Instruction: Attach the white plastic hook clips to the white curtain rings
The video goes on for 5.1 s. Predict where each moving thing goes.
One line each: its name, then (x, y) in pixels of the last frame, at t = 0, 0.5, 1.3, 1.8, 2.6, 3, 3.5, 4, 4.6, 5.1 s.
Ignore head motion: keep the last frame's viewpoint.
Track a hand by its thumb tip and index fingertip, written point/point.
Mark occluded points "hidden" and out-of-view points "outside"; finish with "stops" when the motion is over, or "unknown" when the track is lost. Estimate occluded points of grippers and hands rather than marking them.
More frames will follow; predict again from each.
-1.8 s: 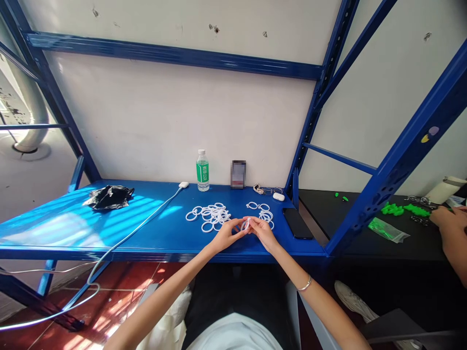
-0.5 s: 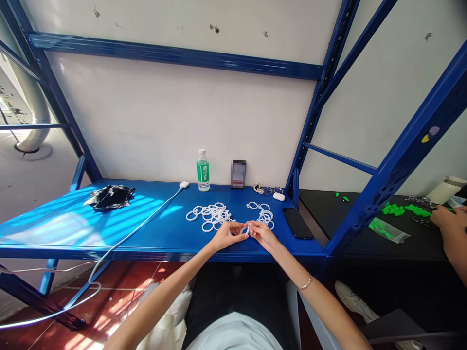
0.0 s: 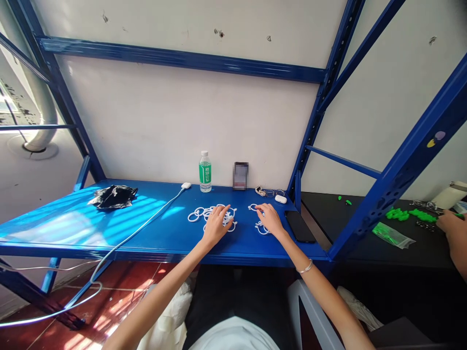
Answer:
white curtain ring: (253, 207) (250, 204) (246, 226) (247, 229) (244, 226) hidden hidden hidden hidden hidden
white curtain ring: hidden hidden hidden hidden hidden (262, 229) (261, 225) (251, 227) (250, 235) (249, 228)
left hand: (231, 217)/(232, 206) (229, 215)/(230, 206) (250, 232)/(248, 219) (250, 235)/(241, 224) (246, 229)/(242, 222) (228, 213)/(229, 207) (229, 213)/(228, 209) (252, 232)/(253, 233) (249, 229)/(249, 237) (256, 234)/(255, 227)
right hand: (257, 210)/(252, 208) (247, 205)/(249, 210) (250, 220)/(245, 224) (249, 222)/(243, 227) (250, 220)/(243, 222) (266, 217)/(265, 218) (263, 219)/(263, 222) (252, 222)/(252, 226) (251, 224)/(247, 225) (253, 220)/(246, 223)

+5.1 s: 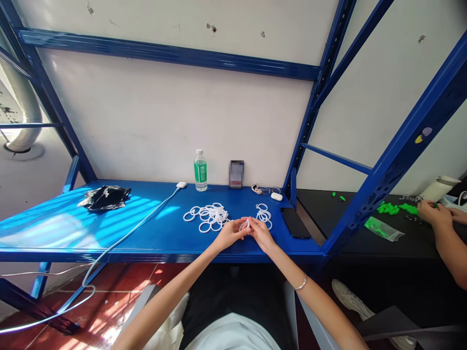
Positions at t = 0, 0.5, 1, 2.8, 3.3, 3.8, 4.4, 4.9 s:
white curtain ring: hidden hidden hidden (253, 214) (248, 217) (245, 220) stops
left hand: (252, 232)/(251, 225) (247, 227)/(249, 229) (246, 226)/(247, 233) unknown
right hand: (249, 217)/(242, 221) (247, 217)/(240, 221) (246, 219)/(240, 222) (249, 215)/(249, 214) (248, 214)/(245, 216) unknown

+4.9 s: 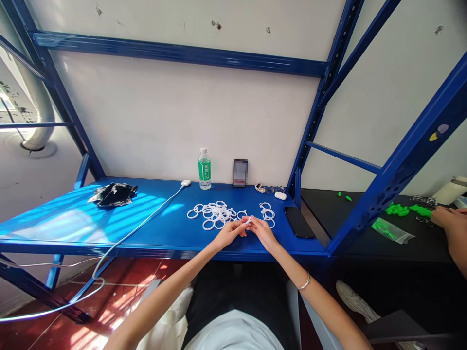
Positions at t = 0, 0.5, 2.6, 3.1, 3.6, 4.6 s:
left hand: (247, 224)/(248, 234) (248, 226)/(245, 238) (238, 213)/(236, 218) (234, 208)/(230, 225) (237, 212)/(238, 219) (245, 222)/(244, 228)

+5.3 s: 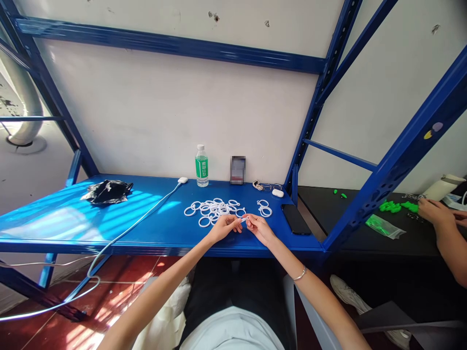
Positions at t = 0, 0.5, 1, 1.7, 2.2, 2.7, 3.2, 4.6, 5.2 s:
white curtain ring: hidden (263, 209) (259, 206) (240, 218) (240, 219) (240, 221) (239, 220) hidden hidden
white curtain ring: hidden hidden hidden (267, 211) (267, 211) (267, 211) (267, 211) (265, 212) (241, 217)
left hand: (243, 219)/(242, 228) (240, 220)/(239, 221) (238, 220)/(241, 214) (239, 217)/(243, 212) (241, 219)/(241, 222) (243, 224)/(243, 221) (244, 224)/(244, 215) (229, 215)/(232, 204) (244, 225)/(244, 213)
right hand: (248, 215)/(243, 217) (263, 212)/(263, 213) (260, 209)/(258, 212) (243, 221)/(243, 220) (245, 218)/(242, 220) (245, 217)/(241, 217) (247, 217)/(243, 215) (263, 212)/(262, 217) (245, 221)/(244, 221)

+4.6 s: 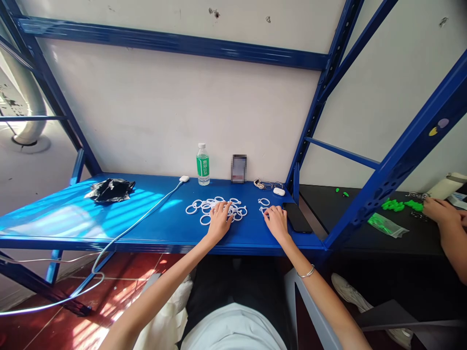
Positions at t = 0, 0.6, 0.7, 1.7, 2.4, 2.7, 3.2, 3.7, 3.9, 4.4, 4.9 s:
white curtain ring: (266, 210) (242, 215) (241, 219) (242, 223) (242, 226) (241, 224) hidden hidden hidden hidden hidden
white curtain ring: (264, 201) (264, 201) (264, 201) (264, 201) (264, 201) (264, 201) (264, 201) (260, 210) (248, 212) (243, 216) (241, 216)
left hand: (230, 213)/(233, 203) (245, 223)/(245, 211) (246, 227)/(246, 214) (247, 229)/(249, 219) (248, 230)/(249, 223) (248, 228)/(248, 222) (231, 212)/(233, 202) (234, 214)/(237, 206) (239, 217)/(242, 208) (241, 217)/(243, 220) (242, 221)/(242, 224)
right hand: (264, 211)/(263, 215) (246, 219)/(245, 219) (243, 223)/(243, 222) (247, 217)/(243, 216) (247, 218)/(243, 220) (247, 215)/(241, 217) (263, 210)/(265, 200) (260, 210)/(260, 215) (253, 214)/(252, 216) (249, 216)/(248, 215) (243, 221)/(244, 215)

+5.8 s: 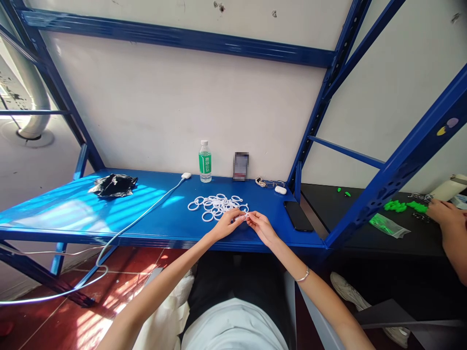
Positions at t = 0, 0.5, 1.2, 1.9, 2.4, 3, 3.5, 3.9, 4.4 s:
white curtain ring: (193, 205) (193, 205) (193, 205) (193, 204) (227, 209) (245, 223) (246, 226) (247, 226) (246, 215)
left hand: (246, 216)/(248, 218) (247, 222)/(248, 218) (245, 219)/(246, 206) (194, 202)/(195, 204) (234, 208)/(233, 212) (246, 219)/(242, 230) (249, 220)/(236, 233) (249, 218)/(234, 229) (248, 222)/(251, 214)
right hand: (249, 214)/(248, 216) (249, 216)/(250, 218) (249, 215)/(252, 216) (254, 215)/(250, 210) (250, 216)/(246, 212) (247, 219)/(249, 226) (248, 218)/(256, 231) (249, 217)/(260, 230) (255, 211)/(255, 217)

